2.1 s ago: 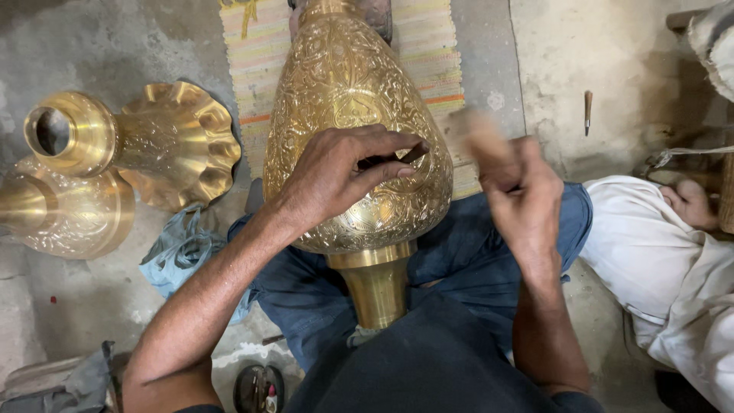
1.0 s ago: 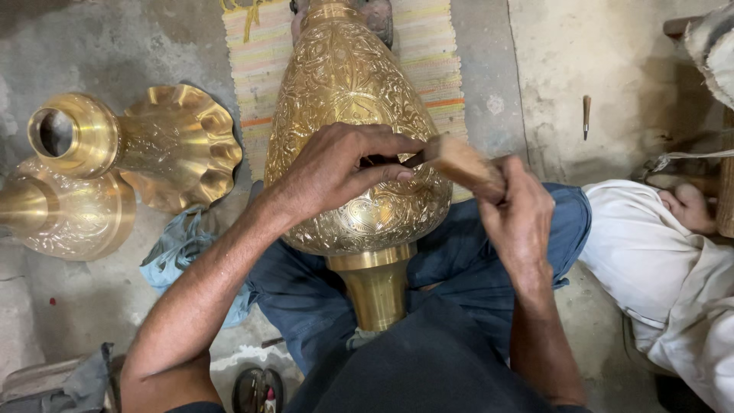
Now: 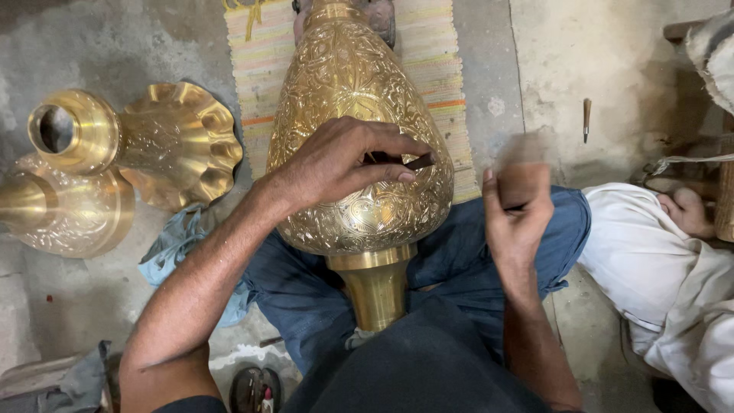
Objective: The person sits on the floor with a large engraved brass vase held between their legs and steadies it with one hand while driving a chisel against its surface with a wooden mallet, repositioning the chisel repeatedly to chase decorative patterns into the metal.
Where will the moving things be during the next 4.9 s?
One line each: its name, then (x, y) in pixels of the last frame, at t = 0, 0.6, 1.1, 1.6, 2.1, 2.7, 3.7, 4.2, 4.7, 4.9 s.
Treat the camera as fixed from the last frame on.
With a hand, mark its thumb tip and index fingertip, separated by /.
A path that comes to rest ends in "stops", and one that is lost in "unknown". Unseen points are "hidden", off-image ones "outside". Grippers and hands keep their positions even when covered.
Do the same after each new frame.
wooden mallet: (522, 174) (472, 176) (473, 178) (478, 180) (500, 186) (487, 183) (486, 195) (529, 195) (481, 178) (482, 169)
small metal chisel: (417, 163) (417, 165) (418, 166) (420, 168) (420, 170) (423, 172) (424, 176) (423, 180) (419, 169) (399, 126)
left hand: (413, 182)/(426, 155) (410, 180)/(427, 153) (410, 182)/(429, 156) (411, 188)/(431, 160) (410, 189)/(432, 162) (411, 189)/(435, 165) (412, 192)/(444, 173) (412, 193)/(445, 175) (408, 181)/(436, 162) (401, 149)/(419, 120)
right hand: (492, 175)/(512, 172) (478, 189)/(491, 182) (482, 196)/(494, 180) (484, 191)/(499, 175) (488, 189)/(512, 169) (477, 192)/(487, 185) (484, 190)/(499, 186) (493, 185)/(507, 184) (481, 193)/(503, 180) (481, 187)/(502, 172)

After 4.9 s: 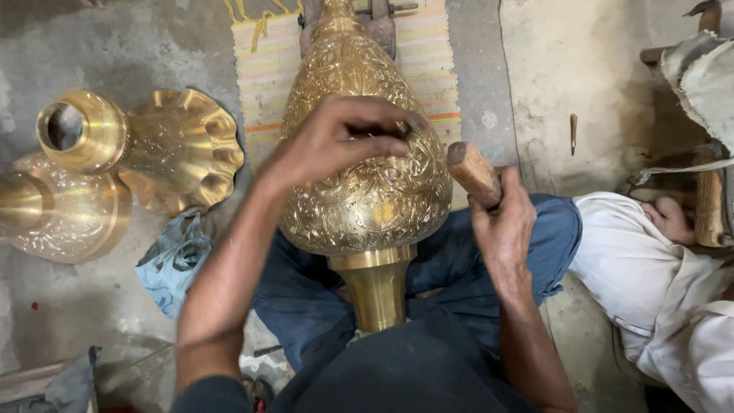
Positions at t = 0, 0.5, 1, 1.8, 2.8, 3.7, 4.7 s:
wooden mallet: (477, 177) (451, 162) (468, 154) (478, 128) (472, 120) (493, 142) (489, 146)
small metal chisel: (401, 131) (339, 195) (370, 167) (385, 171) (385, 174) (386, 173) (386, 179)
left hand: (404, 152)/(420, 126) (354, 199)/(336, 179) (387, 179)/(375, 151) (394, 181)/(381, 157) (395, 187)/(383, 164) stops
right hand: (477, 194)/(496, 179) (466, 190)/(478, 169) (474, 172)/(472, 132) (489, 139)/(487, 109) (483, 144)/(501, 112) (497, 148)/(498, 123) (495, 155)/(491, 122)

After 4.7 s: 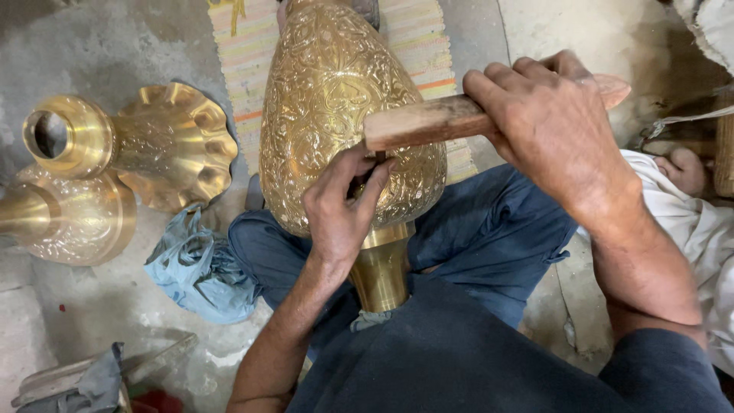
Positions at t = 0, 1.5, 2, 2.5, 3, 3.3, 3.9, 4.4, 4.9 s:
wooden mallet: (482, 112) (485, 55) (487, 73) (471, 120) (491, 72) (471, 106) (474, 119) (470, 127) (467, 118)
left hand: (387, 166)/(367, 142) (385, 163)/(372, 136) (386, 163)/(371, 136) (387, 165)/(374, 138) (386, 166)/(368, 139) (384, 163)/(371, 136) (390, 164)/(378, 139) (390, 175)/(381, 146) (393, 178)/(384, 152)
right hand: (489, 121)/(481, 85) (496, 98)/(496, 67) (476, 111)/(469, 89) (486, 130)/(484, 96) (483, 83)/(501, 47) (489, 116)/(485, 84) (483, 122)/(479, 91) (467, 137)/(462, 102) (473, 130)/(474, 93)

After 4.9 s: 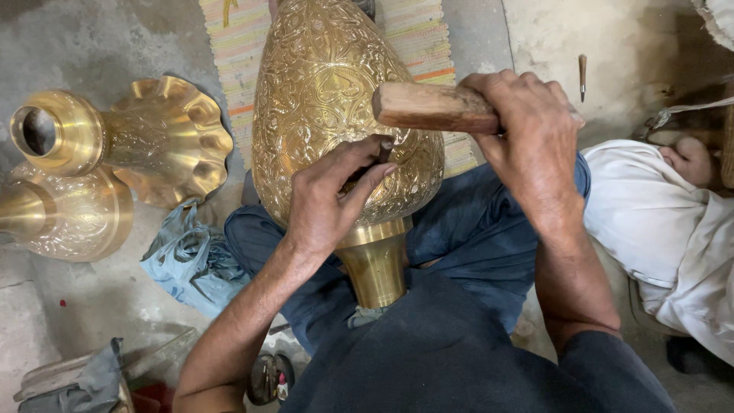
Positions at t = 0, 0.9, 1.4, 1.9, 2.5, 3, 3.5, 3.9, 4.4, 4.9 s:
wooden mallet: (464, 110) (496, 87) (468, 104) (473, 94) (463, 132) (463, 135) (467, 117) (471, 92) (482, 110) (484, 105)
small metal chisel: (382, 151) (380, 152) (381, 154) (381, 152) (375, 162) (368, 170) (382, 153) stops
right hand: (471, 123)/(472, 83) (477, 117)/(509, 102) (470, 135)/(488, 104) (469, 133)/(493, 113) (481, 147)/(478, 118) (482, 150)/(480, 117) (473, 126)/(489, 104) (476, 144)/(476, 137) (478, 134)/(497, 102) (466, 134)/(497, 118)

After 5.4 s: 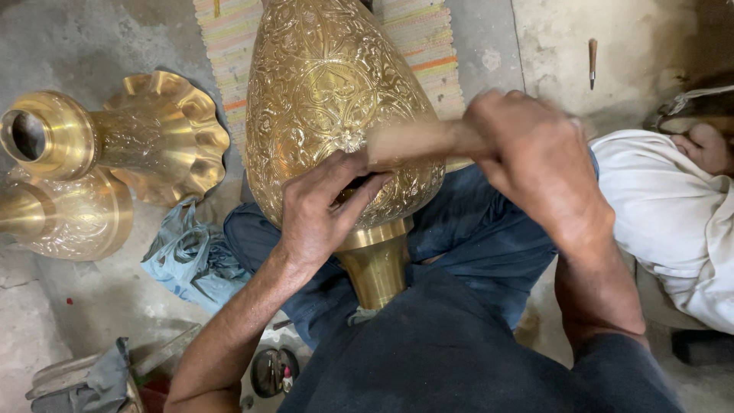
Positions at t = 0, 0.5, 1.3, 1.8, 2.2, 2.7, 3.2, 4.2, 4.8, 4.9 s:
wooden mallet: (459, 140) (483, 109) (483, 109) (465, 138) (471, 130) (485, 109) (467, 118) (485, 84) (471, 113) (459, 141)
small metal chisel: (369, 172) (378, 158) (382, 155) (386, 159) (388, 155) (388, 155) (379, 151) (381, 150) (384, 153) (369, 167)
left hand: (382, 183)/(371, 159) (382, 178)/(372, 147) (387, 177)/(380, 145) (386, 178)/(381, 151) (388, 177)/(383, 150) (388, 176)/(381, 145) (383, 173)/(375, 141) (386, 172)/(377, 141) (386, 176)/(379, 144) (385, 175)/(378, 149)
right hand: (481, 153)/(485, 120) (482, 128)/(507, 107) (484, 126)/(510, 110) (483, 162)/(488, 129) (486, 145)/(497, 114) (469, 144)/(497, 127) (477, 128)/(483, 96) (461, 128)/(477, 132) (469, 146)/(487, 119) (480, 155)/(480, 127)

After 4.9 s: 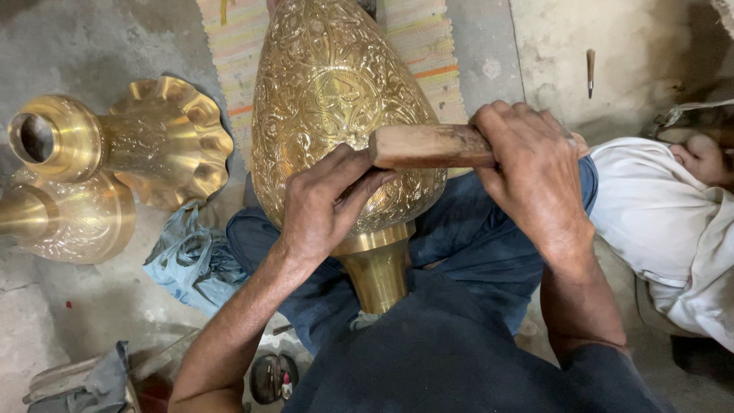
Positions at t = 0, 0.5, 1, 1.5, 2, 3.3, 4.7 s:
wooden mallet: (461, 146) (448, 148) (460, 124) (444, 122) (442, 126) (455, 145) (470, 135)
small metal chisel: (373, 171) (299, 169) (358, 182) (362, 183) (361, 183) (350, 203) hidden
left hand: (388, 179)/(381, 153) (319, 175)/(299, 158) (374, 186)/(357, 172) (373, 188)/(358, 174) (374, 188)/(358, 174) (377, 191)/(365, 179) (366, 197)/(350, 191)
right hand: (481, 160)/(482, 132) (458, 163)/(469, 140) (463, 126)/(452, 88) (462, 136)/(461, 84) (451, 142)/(461, 102) (468, 143)/(461, 122) (445, 130)/(443, 99)

